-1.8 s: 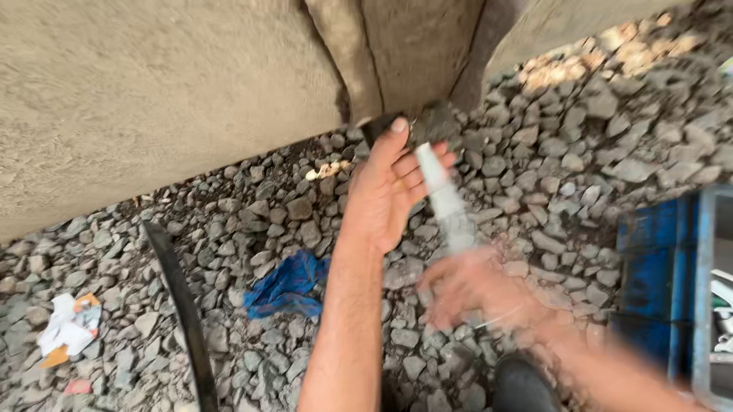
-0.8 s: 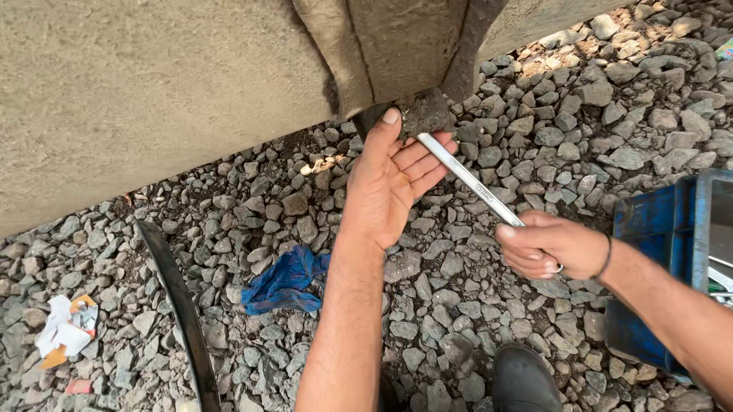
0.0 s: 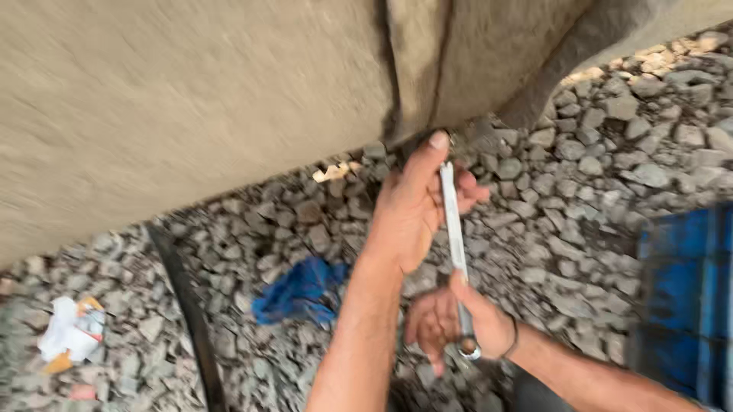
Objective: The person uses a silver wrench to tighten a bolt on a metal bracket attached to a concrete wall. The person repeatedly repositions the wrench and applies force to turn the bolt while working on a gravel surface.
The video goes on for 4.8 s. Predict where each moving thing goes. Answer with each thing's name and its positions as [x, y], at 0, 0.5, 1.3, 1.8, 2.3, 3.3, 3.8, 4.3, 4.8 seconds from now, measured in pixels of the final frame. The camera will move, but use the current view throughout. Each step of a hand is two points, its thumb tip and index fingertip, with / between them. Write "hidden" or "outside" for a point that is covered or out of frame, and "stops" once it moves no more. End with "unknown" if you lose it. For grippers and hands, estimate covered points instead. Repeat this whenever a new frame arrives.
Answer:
silver combination wrench: [457, 252] [433, 246] [530, 198] [551, 163] [539, 196] [474, 249] [470, 240] [555, 170] [567, 170]
left hand: [435, 138]/[462, 152] [441, 135]/[466, 160] [439, 138]/[469, 146] [431, 140]/[463, 133] [431, 145]/[457, 138] [461, 219]/[474, 210] [464, 167]/[484, 152] [506, 171]/[506, 144] [503, 169]/[507, 149]
right hand: [469, 260]/[420, 319] [447, 257]/[405, 259] [546, 239]/[554, 246] [567, 193]/[599, 191] [555, 231]/[575, 220] [483, 323]/[466, 317] [465, 255]/[453, 264] [557, 181]/[584, 185] [566, 187]/[596, 191]

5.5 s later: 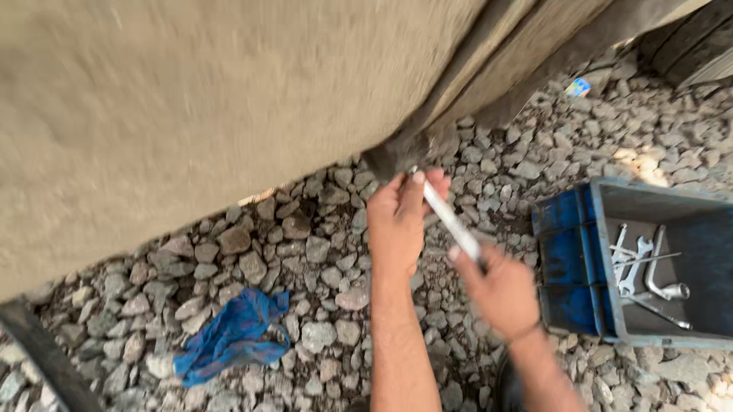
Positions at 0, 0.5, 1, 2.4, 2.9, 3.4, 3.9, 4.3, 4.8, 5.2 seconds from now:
silver combination wrench: [451, 222] [486, 155] [430, 242] [437, 229] [482, 155] [430, 235] [484, 150] [435, 240] [467, 189] [440, 232]
left hand: [419, 174]/[436, 172] [446, 161]/[453, 151] [421, 164]/[437, 157] [417, 163]/[427, 157] [447, 152]/[454, 141] [417, 160]/[432, 168] [446, 154]/[451, 142] [425, 156]/[435, 146] [425, 154]/[437, 150] [419, 155]/[431, 143]
right hand: [462, 253]/[471, 262] [497, 152]/[517, 160] [421, 285]/[434, 286] [446, 266]/[457, 277] [499, 170]/[515, 169] [431, 282]/[446, 293] [502, 155]/[523, 169] [443, 260]/[475, 256] [472, 200]/[493, 216] [430, 242]/[442, 259]

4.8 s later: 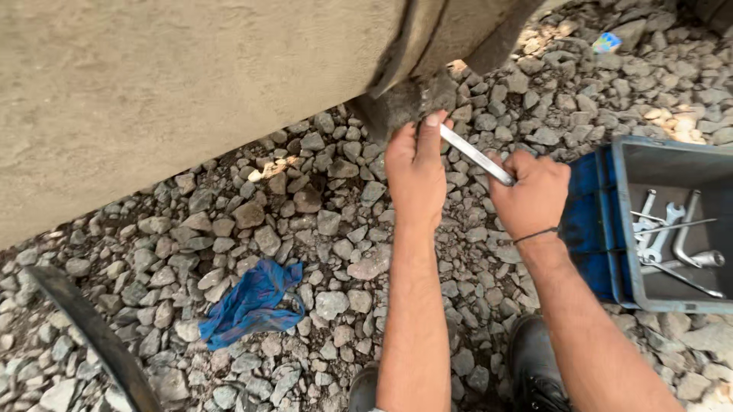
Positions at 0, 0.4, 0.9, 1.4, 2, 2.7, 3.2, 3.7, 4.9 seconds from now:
silver combination wrench: [476, 157] [447, 199] [482, 149] [485, 136] [440, 196] [490, 111] [462, 185] [472, 157] [488, 124]
left hand: [431, 120]/[444, 116] [424, 120]/[437, 108] [442, 131]/[446, 120] [439, 127]/[434, 109] [428, 126]/[438, 119] [449, 115]/[456, 116] [433, 117]/[443, 108] [431, 128]/[441, 120] [442, 119]/[449, 109]
right hand: [483, 169]/[505, 184] [436, 210]/[450, 227] [495, 169]/[516, 181] [506, 155]/[524, 163] [438, 240]/[447, 260] [513, 106]/[530, 127] [445, 197]/[475, 205] [488, 178]/[508, 192] [514, 130]/[529, 148]

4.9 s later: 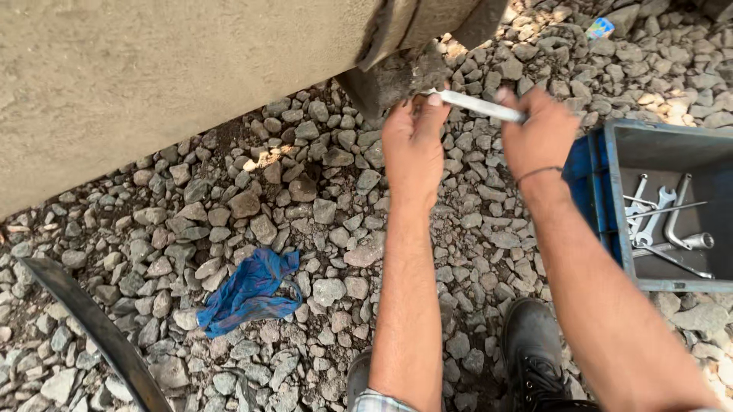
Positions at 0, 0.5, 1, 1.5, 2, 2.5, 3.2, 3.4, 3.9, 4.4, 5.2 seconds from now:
silver combination wrench: [483, 108] [421, 187] [488, 107] [422, 186] [484, 104] [410, 200] [478, 123] [451, 175] [471, 146] [436, 196] [477, 145]
left hand: [437, 101]/[444, 92] [403, 127]/[415, 116] [444, 106]/[446, 97] [416, 110]/[425, 109] [423, 99]/[435, 97] [402, 113]/[419, 113] [436, 108]/[441, 100] [428, 109]/[432, 95] [428, 108]/[432, 91] [419, 100]/[433, 90] [433, 108]/[442, 99]
right hand: [510, 115]/[525, 133] [428, 235]/[434, 246] [507, 120]/[530, 135] [425, 249]/[433, 251] [504, 110]/[528, 131] [405, 262]/[417, 273] [494, 147]/[516, 155] [445, 214]/[490, 193] [487, 169]/[507, 176] [426, 232]/[460, 217] [481, 174]/[498, 165]

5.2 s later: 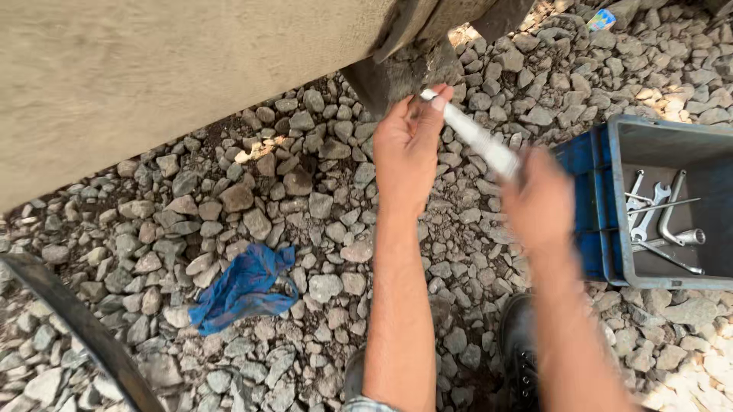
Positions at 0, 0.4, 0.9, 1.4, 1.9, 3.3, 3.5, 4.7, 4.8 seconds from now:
silver combination wrench: [479, 140] [443, 181] [472, 145] [473, 135] [416, 189] [433, 193] [423, 193] [438, 183] [467, 149]
left hand: [436, 101]/[444, 91] [418, 105]/[427, 99] [423, 100]/[438, 91] [422, 93]/[435, 83] [401, 107]/[418, 107] [426, 90]/[434, 78] [407, 103]/[415, 92] [408, 94]/[420, 84] [421, 94]/[432, 80]
right hand: [482, 169]/[500, 161] [457, 221]/[469, 223] [497, 170]/[507, 162] [502, 170]/[505, 157] [408, 250]/[413, 251] [446, 227]/[457, 223] [428, 247]/[435, 248] [453, 231]/[465, 240] [496, 196]/[509, 189]

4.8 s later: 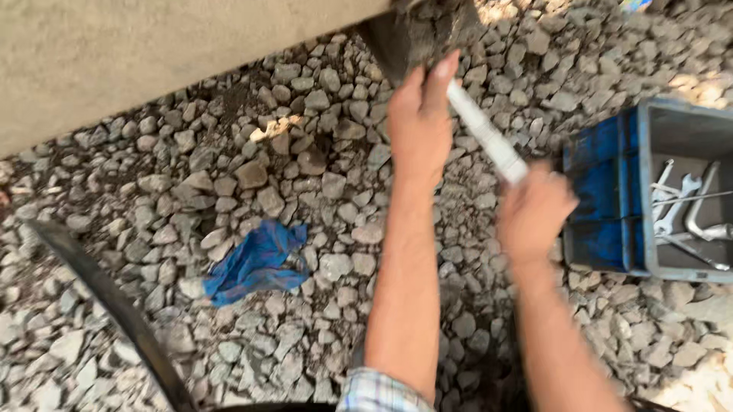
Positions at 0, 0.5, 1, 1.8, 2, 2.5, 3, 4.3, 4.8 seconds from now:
silver combination wrench: [486, 133] [436, 173] [460, 149] [423, 170] [483, 128] [479, 148] [501, 115] [449, 179] [510, 101]
left hand: [441, 72]/[452, 58] [428, 76]/[440, 70] [428, 68]/[435, 60] [417, 92]/[422, 93] [452, 80]/[456, 70] [450, 81]/[458, 66] [453, 75]/[456, 59] [425, 78]/[436, 68] [452, 64]/[464, 58]
right hand: [513, 183]/[528, 177] [427, 233]/[433, 241] [475, 195]/[481, 191] [415, 229]/[418, 231] [516, 170]/[525, 148] [485, 208]/[527, 194] [538, 150]/[541, 141] [455, 229]/[463, 226] [549, 126]/[549, 115]

